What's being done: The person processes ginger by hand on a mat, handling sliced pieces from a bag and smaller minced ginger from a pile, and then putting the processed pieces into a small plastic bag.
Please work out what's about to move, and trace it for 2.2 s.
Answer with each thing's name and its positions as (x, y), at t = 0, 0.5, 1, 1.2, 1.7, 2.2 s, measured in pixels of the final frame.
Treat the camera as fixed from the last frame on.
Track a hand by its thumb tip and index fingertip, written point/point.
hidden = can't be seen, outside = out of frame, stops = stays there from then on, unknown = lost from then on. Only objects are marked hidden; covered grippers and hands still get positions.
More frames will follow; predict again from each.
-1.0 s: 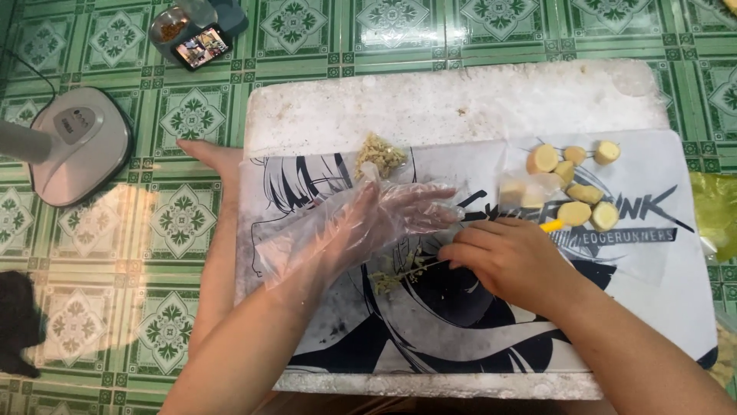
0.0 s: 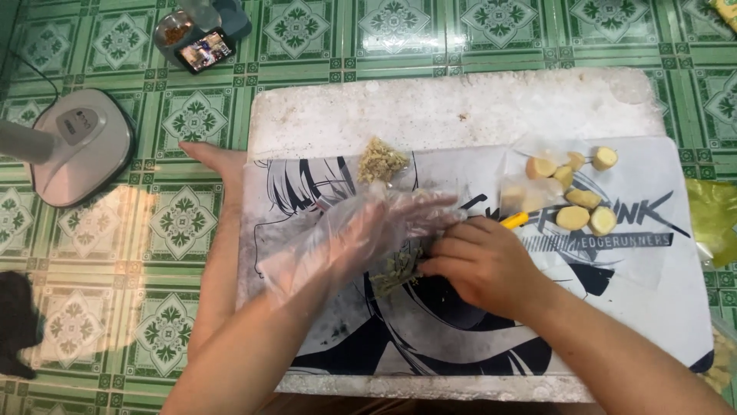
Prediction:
left hand: (389, 194)/(457, 195) (325, 218)/(328, 223) (377, 199)/(449, 197) (377, 195)/(453, 197) (385, 211)/(445, 205) (372, 269)/(366, 242)
right hand: (431, 261)/(427, 265) (431, 247)/(427, 252) (426, 257)/(413, 259) (427, 254)/(417, 256) (425, 257)/(414, 260) (433, 260)/(416, 254)

